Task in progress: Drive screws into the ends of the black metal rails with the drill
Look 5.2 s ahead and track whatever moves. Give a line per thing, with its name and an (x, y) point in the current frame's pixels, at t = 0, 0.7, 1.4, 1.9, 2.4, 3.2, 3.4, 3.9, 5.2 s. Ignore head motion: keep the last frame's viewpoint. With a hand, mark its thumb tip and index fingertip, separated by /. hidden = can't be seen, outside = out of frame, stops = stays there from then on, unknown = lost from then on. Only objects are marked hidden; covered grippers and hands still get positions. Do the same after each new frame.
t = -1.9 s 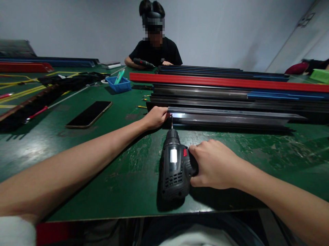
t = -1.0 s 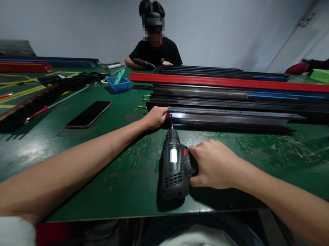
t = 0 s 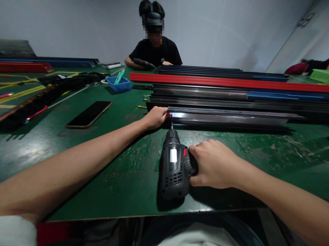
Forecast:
black metal rail: (229, 118) (229, 117) (228, 118) (228, 118) (229, 118) (231, 113) (232, 111) (233, 111) (201, 81)
right hand: (188, 176)/(196, 163) (188, 176)/(196, 163) (188, 175)/(196, 163) (189, 176)/(196, 163) (188, 176)/(196, 163) (202, 145)/(194, 120) (228, 123)/(225, 107) (264, 116)/(253, 113) (224, 69)/(232, 76)

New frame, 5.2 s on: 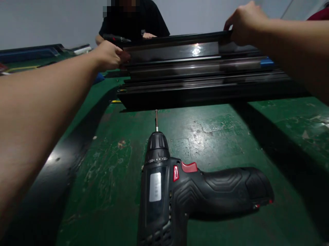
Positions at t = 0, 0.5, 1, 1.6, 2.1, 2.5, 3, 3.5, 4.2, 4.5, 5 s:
black cordless drill: (176, 198) (176, 198) (176, 198) (176, 198) (176, 198) (176, 198) (176, 198) (177, 204) (179, 196) (177, 187) (176, 189)
black metal rail: (193, 48) (189, 51) (184, 55) (185, 49) stops
black metal rail: (193, 69) (193, 69) (193, 69) (196, 65) (214, 68) (228, 96) (229, 98) (230, 101) stops

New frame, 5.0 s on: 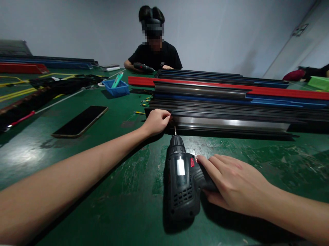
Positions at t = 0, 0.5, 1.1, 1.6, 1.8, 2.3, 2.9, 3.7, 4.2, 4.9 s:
black cordless drill: (188, 182) (187, 183) (187, 182) (187, 182) (185, 181) (170, 181) (175, 182) stops
left hand: (169, 118)/(169, 125) (169, 118)/(170, 124) (169, 118)/(170, 124) (169, 118)/(169, 124) (171, 118)/(170, 122) (168, 117)/(166, 122) (169, 117)/(160, 125) stops
right hand: (206, 185)/(199, 167) (207, 186)/(199, 167) (206, 185)/(199, 167) (207, 187)/(199, 168) (205, 188)/(199, 170) (187, 194)/(191, 174) (185, 196)/(195, 173) (190, 187)/(193, 172) (185, 198)/(165, 156) (168, 236)/(159, 162)

